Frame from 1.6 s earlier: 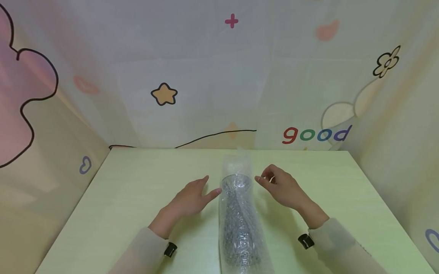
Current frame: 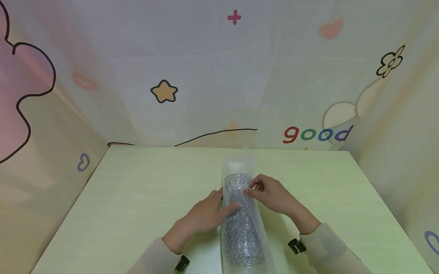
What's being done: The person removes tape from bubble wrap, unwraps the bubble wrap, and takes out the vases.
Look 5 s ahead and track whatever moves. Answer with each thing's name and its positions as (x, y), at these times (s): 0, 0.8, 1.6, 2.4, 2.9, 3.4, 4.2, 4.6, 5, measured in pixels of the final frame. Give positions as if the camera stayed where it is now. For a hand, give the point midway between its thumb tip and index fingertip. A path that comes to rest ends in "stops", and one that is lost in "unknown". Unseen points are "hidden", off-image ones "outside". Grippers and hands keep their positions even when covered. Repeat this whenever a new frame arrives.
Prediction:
left hand: (232, 190) (234, 189) (242, 183) stops

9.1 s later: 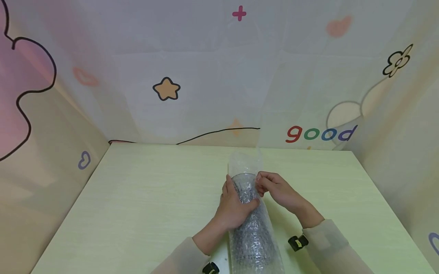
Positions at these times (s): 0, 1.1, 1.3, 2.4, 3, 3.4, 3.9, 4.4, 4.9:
clear tape strip: hidden (255, 187) (255, 187) (253, 186) (258, 178) (260, 177) (261, 177) (261, 184) (261, 190)
right hand: (259, 181) (258, 180) (258, 180) (256, 179) (263, 173) (265, 173) (266, 175) (269, 176) (269, 180)

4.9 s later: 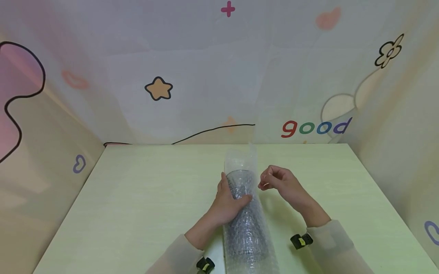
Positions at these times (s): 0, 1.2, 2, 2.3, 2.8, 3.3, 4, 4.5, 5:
clear tape strip: (257, 186) (258, 191) (258, 189) (258, 188) (261, 188) (261, 186) (262, 178) (254, 185) hidden
right hand: (264, 177) (264, 181) (265, 183) (266, 183) (267, 183) (269, 183) (267, 181) (258, 187) (252, 189)

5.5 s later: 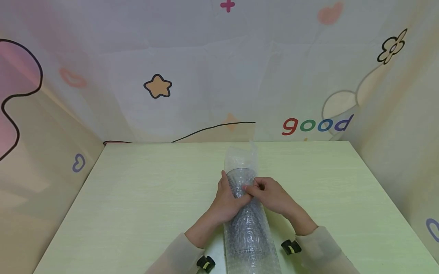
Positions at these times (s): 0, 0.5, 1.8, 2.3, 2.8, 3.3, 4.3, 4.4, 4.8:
left hand: (238, 177) (238, 177) (236, 173) (238, 175) (237, 173) (250, 181) (250, 187) stops
right hand: (250, 188) (251, 188) (255, 183) (257, 184) (258, 183) stops

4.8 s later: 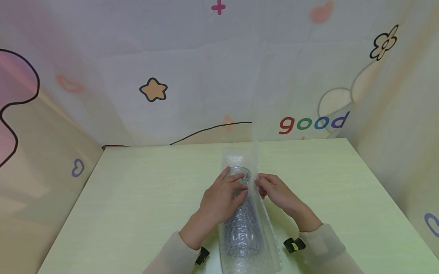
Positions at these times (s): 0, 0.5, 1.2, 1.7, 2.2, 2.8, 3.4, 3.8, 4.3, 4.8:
gray glass vase: (241, 212) (239, 212) (236, 212) (236, 212) (235, 212) (232, 212) (229, 213) (228, 213) (226, 212) (224, 212)
left hand: (248, 188) (250, 192) (243, 192) (246, 194) (249, 196) (243, 195) (241, 193) (240, 193) (240, 194) (236, 195)

